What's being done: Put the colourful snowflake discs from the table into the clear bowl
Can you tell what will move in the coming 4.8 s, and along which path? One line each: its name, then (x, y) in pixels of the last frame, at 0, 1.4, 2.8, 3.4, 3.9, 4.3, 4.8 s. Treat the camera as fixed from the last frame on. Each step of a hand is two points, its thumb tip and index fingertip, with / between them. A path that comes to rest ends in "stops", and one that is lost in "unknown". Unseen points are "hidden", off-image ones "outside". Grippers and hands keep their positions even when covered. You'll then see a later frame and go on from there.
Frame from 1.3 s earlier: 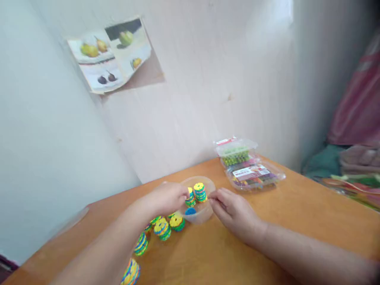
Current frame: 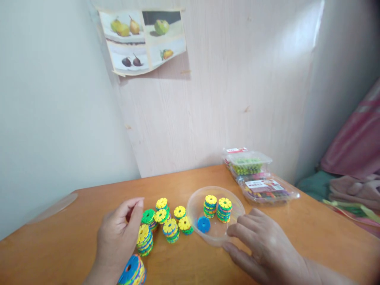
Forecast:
yellow snowflake disc: (170, 226) (170, 226) (170, 226) (167, 227) (177, 208) (203, 219) (197, 227)
right hand: (231, 241)/(233, 242) (208, 216)/(210, 220) (167, 234)/(171, 216) (170, 244)/(174, 219) (182, 220)/(184, 201) (213, 227)/(206, 210) (199, 207)/(197, 196)

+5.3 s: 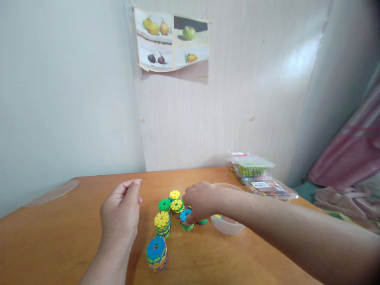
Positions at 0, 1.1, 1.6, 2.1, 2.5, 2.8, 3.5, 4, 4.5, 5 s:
light blue snowflake disc: (185, 215) (208, 191) (216, 213) (215, 213) (216, 212) (215, 211) (215, 218) (215, 218) (215, 218) hidden
dark blue snowflake disc: hidden (185, 216) (185, 216) (185, 216) (185, 216) (185, 216) (185, 216) (185, 216) (216, 198) (217, 213)
right hand: (188, 228)/(190, 209) (211, 200)/(209, 188) (227, 220)/(217, 209) (224, 220)/(222, 217) (227, 222)/(222, 216) (225, 220)/(217, 212) (187, 225)/(194, 214) (186, 226)/(192, 214) (220, 205)/(219, 197) (216, 203)/(211, 195)

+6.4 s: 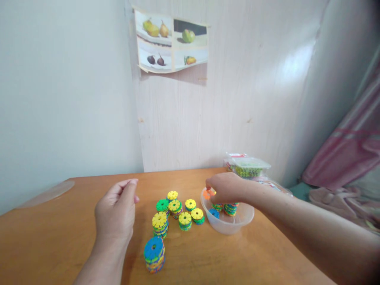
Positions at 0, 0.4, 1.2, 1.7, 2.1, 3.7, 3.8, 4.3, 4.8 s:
orange snowflake disc: (209, 193) (214, 211) hidden hidden (214, 212) hidden hidden hidden hidden
yellow snowflake disc: (185, 218) (185, 218) (184, 218) (184, 219) (198, 196) (212, 212) stops
right hand: (213, 201)/(209, 191) (219, 215)/(218, 207) (186, 230)/(192, 217) (188, 229)/(190, 216) (201, 207)/(200, 193) (213, 198)/(210, 196) (206, 198)/(202, 195) (192, 209)/(189, 198) (191, 213)/(188, 201)

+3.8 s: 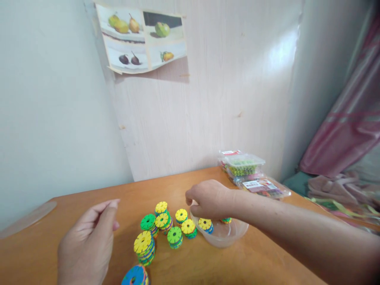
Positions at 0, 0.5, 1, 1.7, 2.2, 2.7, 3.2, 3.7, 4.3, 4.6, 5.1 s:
yellow snowflake disc: (181, 215) (181, 215) (179, 216) (204, 213) (204, 223) (204, 223) (204, 223) (204, 223) hidden hidden hidden
yellow snowflake disc: hidden hidden hidden (181, 216) (181, 216) (181, 216) (179, 212) (200, 203) (205, 222) stops
right hand: (195, 210)/(192, 205) (182, 223)/(180, 209) (182, 227)/(179, 212) (210, 222)/(204, 210) (198, 204)/(193, 199) (183, 227)/(182, 213) (182, 223)/(179, 209) (206, 209)/(200, 196) (216, 225)/(213, 214) (215, 228)/(218, 222) (204, 203)/(203, 200)

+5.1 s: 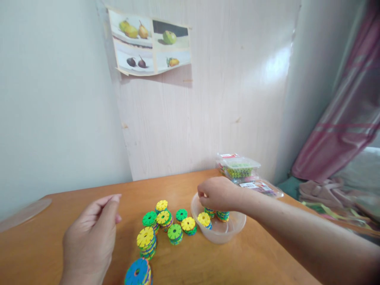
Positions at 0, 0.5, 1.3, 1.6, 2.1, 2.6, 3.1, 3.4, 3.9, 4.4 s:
yellow snowflake disc: (188, 223) (186, 224) (184, 204) (203, 202) (204, 219) (204, 219) (204, 219) (204, 219) hidden hidden
green snowflake disc: (181, 215) (181, 215) (181, 215) (181, 215) (181, 215) (179, 214) (183, 198) (202, 208) (204, 217) (203, 217)
right hand: (204, 201)/(203, 199) (188, 233)/(189, 216) (185, 213)/(188, 201) (206, 209)/(205, 199) (197, 203)/(195, 197) (184, 225)/(183, 209) (187, 206)/(187, 197) (208, 216)/(206, 204) (222, 224)/(221, 223) (214, 201)/(220, 202)

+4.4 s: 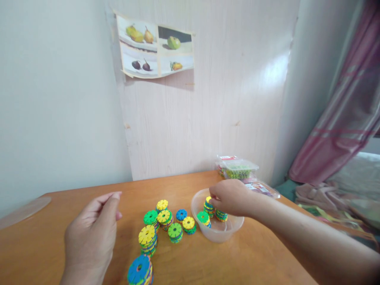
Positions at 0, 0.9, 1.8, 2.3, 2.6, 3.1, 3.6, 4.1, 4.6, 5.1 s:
yellow snowflake disc: (188, 222) (188, 222) (188, 222) (188, 222) (187, 223) (182, 218) (198, 204) (202, 218) stops
left hand: (120, 196)/(120, 198) (132, 198)/(131, 201) (183, 229)/(187, 223) (184, 230)/(182, 225) (185, 231)/(183, 226) (179, 226)/(181, 216) (201, 214)/(200, 201) (188, 204)/(189, 199) (174, 227)/(177, 221) (173, 238)/(179, 229)
right hand: (214, 201)/(219, 202) (241, 196)/(245, 208) (237, 198)/(237, 209) (236, 197)/(235, 208) (236, 197)/(234, 208) (234, 198)/(235, 210) (235, 198)/(235, 209) (237, 196)/(236, 207) (236, 200)/(240, 209) (236, 200)/(241, 209)

